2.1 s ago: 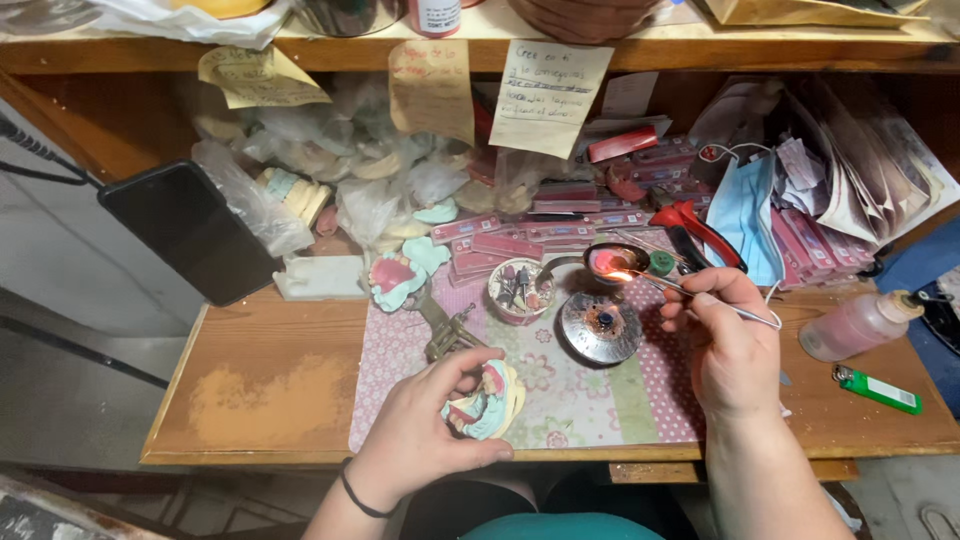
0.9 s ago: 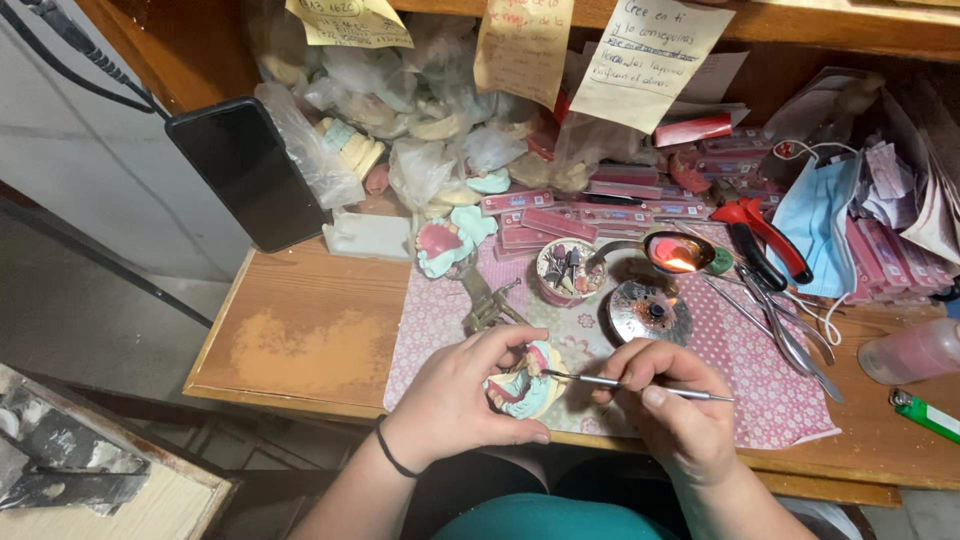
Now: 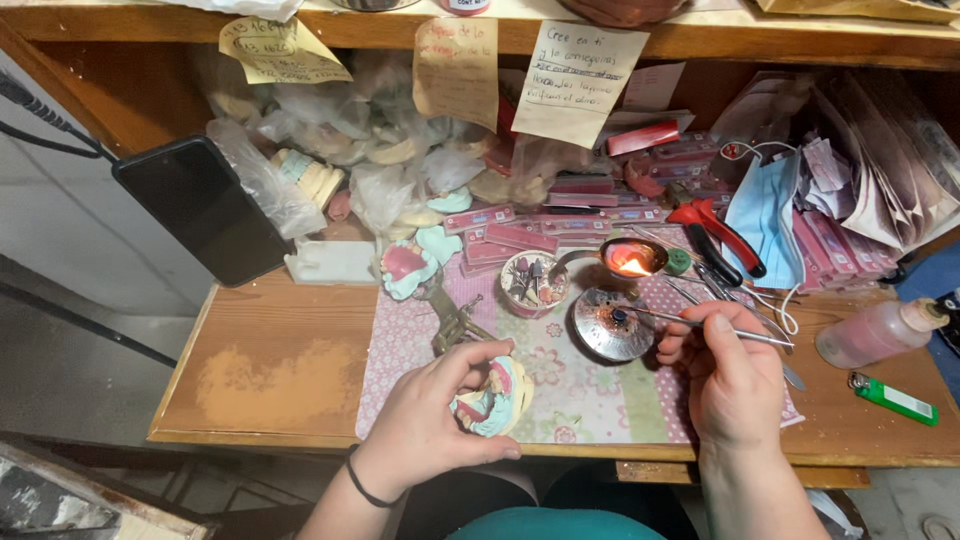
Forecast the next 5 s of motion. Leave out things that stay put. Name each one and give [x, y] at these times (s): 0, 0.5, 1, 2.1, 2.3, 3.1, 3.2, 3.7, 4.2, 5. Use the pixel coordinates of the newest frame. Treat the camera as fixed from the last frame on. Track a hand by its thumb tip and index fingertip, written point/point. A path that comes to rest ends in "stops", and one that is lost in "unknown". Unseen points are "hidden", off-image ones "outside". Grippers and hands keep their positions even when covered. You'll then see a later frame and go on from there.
shiny metal wax spatula: [702, 326] [704, 328] [705, 330] [592, 400] [605, 383] [592, 378] [588, 381] [598, 384] [601, 379] [773, 303]
right hand: [714, 314]/[692, 317] [721, 316]/[691, 319] [721, 319]/[693, 319] [595, 399]/[578, 403] [620, 376]/[598, 379] [607, 364]/[584, 375] [609, 368]/[588, 374] [614, 375]/[594, 379] [617, 374]/[596, 372] [802, 293]/[762, 291]

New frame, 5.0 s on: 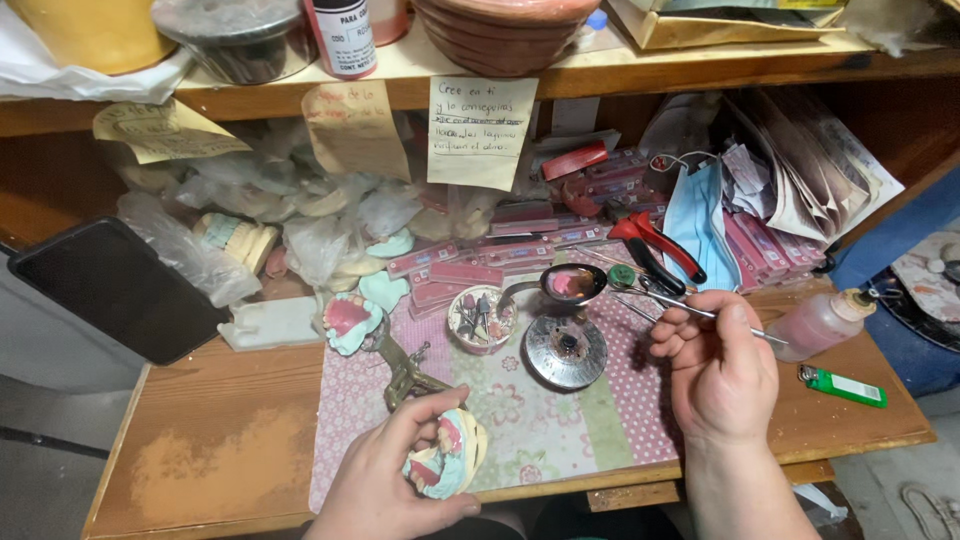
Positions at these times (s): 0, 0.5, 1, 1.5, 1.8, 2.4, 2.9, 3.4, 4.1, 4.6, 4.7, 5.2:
shiny metal wax spatula: [708, 315] [708, 315] [708, 316] [707, 319] [710, 319] [709, 320] [713, 322] [736, 360] [813, 391] [729, 364] [698, 350] [658, 340]
left hand: [476, 505]/[465, 395] [475, 508]/[465, 397] [474, 507]/[464, 397] [475, 507]/[463, 395] [478, 505]/[462, 400] [477, 507]/[462, 398] [477, 506]/[464, 399] [476, 506]/[458, 395] [431, 458]/[435, 401] [490, 502]/[458, 394] [486, 505]/[459, 390] [479, 501]/[463, 396]
right hand: [732, 303]/[697, 303] [732, 307]/[696, 304] [731, 308]/[695, 305] [728, 311]/[695, 308] [733, 310]/[697, 308] [736, 312]/[700, 309] [737, 313]/[702, 311] [732, 352]/[713, 332] [798, 393]/[783, 379] [721, 362]/[700, 332] [699, 343]/[664, 325] [658, 332]/[647, 332]

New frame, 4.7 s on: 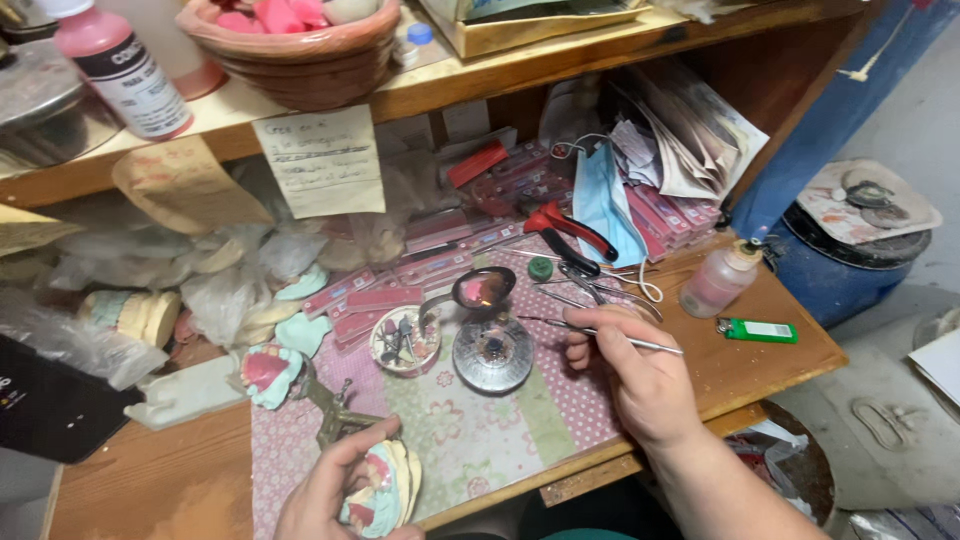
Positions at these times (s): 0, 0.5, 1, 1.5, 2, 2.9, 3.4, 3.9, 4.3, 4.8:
dental articulator with plaster denture casts: [339, 422] [332, 423] [331, 422] [332, 421] [329, 422] [311, 435] stops
shiny metal wax spatula: [603, 333] [570, 329] [560, 341] [565, 338] [581, 300] [456, 458] [454, 453] [448, 451] [450, 445] [451, 443]
left hand: [428, 534]/[388, 422] [420, 532]/[391, 428] [417, 536]/[389, 427] [419, 536]/[390, 425] [420, 537]/[390, 426] outside/[377, 439] stops
right hand: [601, 326]/[570, 314] [568, 322]/[559, 323] [562, 332]/[551, 335] [566, 330]/[555, 334] [576, 291]/[565, 289] [468, 452]/[451, 456] [466, 450]/[454, 452] [460, 448]/[449, 450] [465, 435]/[449, 444] [464, 437]/[449, 440]

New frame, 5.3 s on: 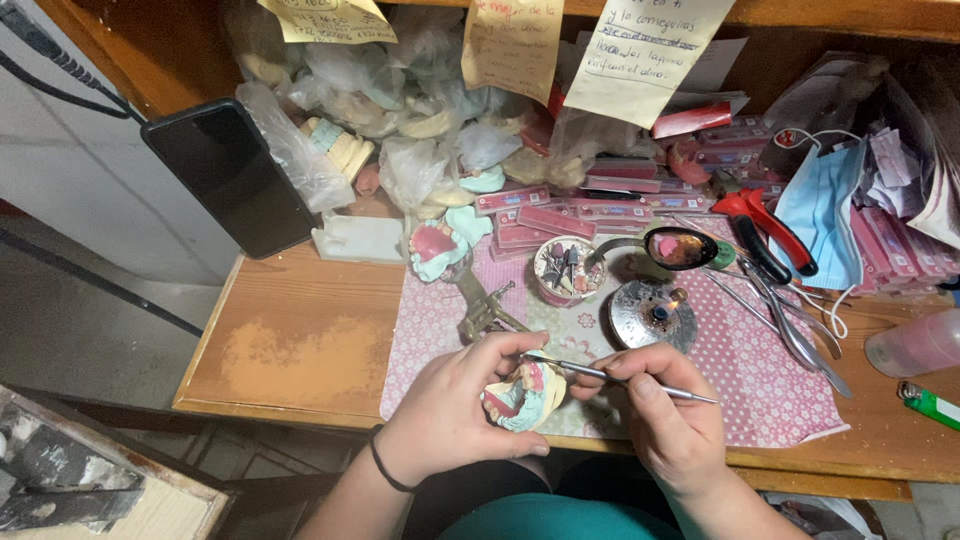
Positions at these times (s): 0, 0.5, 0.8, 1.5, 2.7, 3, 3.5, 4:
shiny metal wax spatula: [619, 378] [620, 391] [629, 402] [635, 431] [629, 434] [624, 440] [799, 316] [685, 365]
right hand: [637, 381]/[615, 375] [633, 400]/[607, 389] [647, 412]/[620, 397] [654, 448]/[622, 426] [634, 460]/[607, 423] [625, 475]/[603, 431] [805, 303]/[780, 301] [660, 393]/[650, 383]

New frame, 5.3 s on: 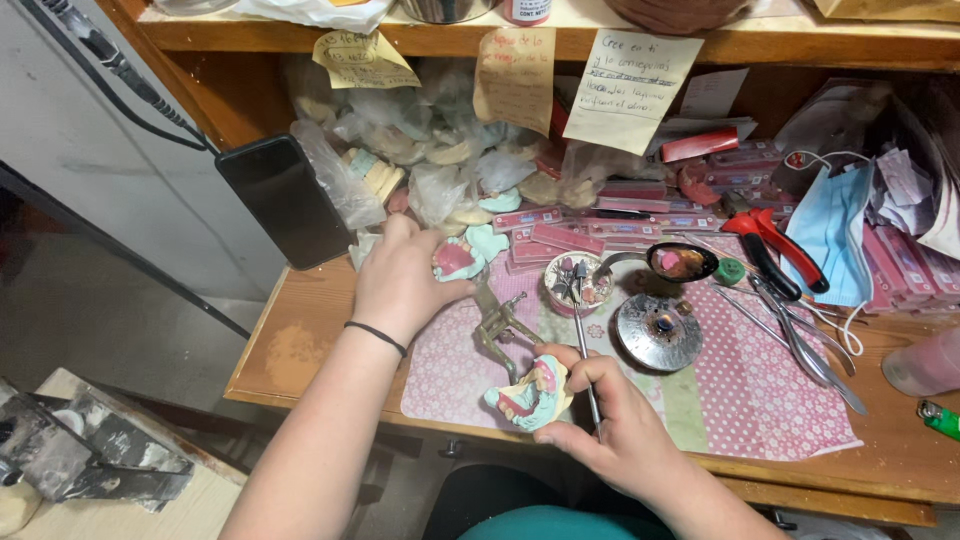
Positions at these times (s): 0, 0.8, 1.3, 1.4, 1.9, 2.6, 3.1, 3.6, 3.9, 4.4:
dental articulator with plaster denture casts: [498, 321] [503, 319] [465, 318] [456, 327] [432, 377] [451, 360] stops
shiny metal wax spatula: [585, 360] [592, 371] [527, 390] [536, 398] [755, 380] [761, 371] [746, 367] stops
thin dark metal carving tool: [754, 318] [754, 318] [754, 318] [754, 318] [754, 318] [754, 318] [741, 315] [777, 358] [726, 396] [608, 331]
left hand: [478, 289]/[444, 235] [462, 268]/[428, 235] [489, 230]/[476, 196] [503, 244]/[498, 223] [540, 360]/[553, 336] [507, 360]/[516, 324] [543, 394]/[529, 370] [532, 383]/[527, 370] [536, 391]/[529, 367] [551, 391]/[526, 373]
right hand: [541, 430]/[579, 394] [535, 445]/[577, 408] [511, 447]/[527, 431] [511, 450]/[530, 432] [753, 405]/[724, 395] [789, 346]/[786, 337] [770, 337]/[772, 312] [750, 371]/[754, 369] [682, 407]/[680, 403] [571, 357]/[586, 342]

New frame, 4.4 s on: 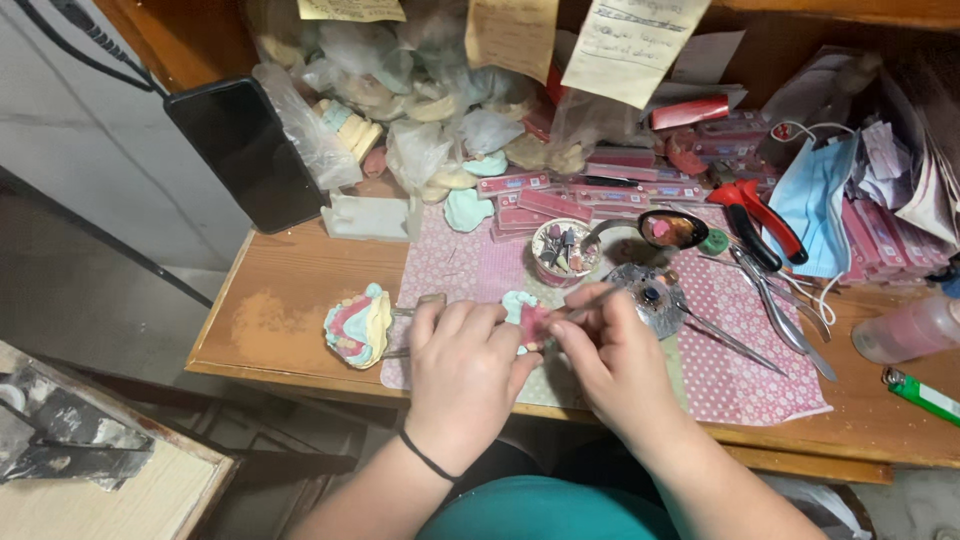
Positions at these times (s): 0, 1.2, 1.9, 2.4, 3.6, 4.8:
thin dark metal carving tool: [595, 300] [523, 265] [624, 369] [661, 365] [669, 368] [588, 268]
left hand: [537, 361]/[512, 343] [517, 359]/[500, 350] [531, 365]/[503, 340] [525, 346]/[522, 364] [423, 254]/[422, 268] [541, 351]/[518, 334]
right hand: [558, 326]/[574, 311] [518, 321]/[527, 309] [560, 363]/[559, 356] [605, 360]/[609, 357] [609, 360]/[611, 355] [555, 314]/[561, 296]

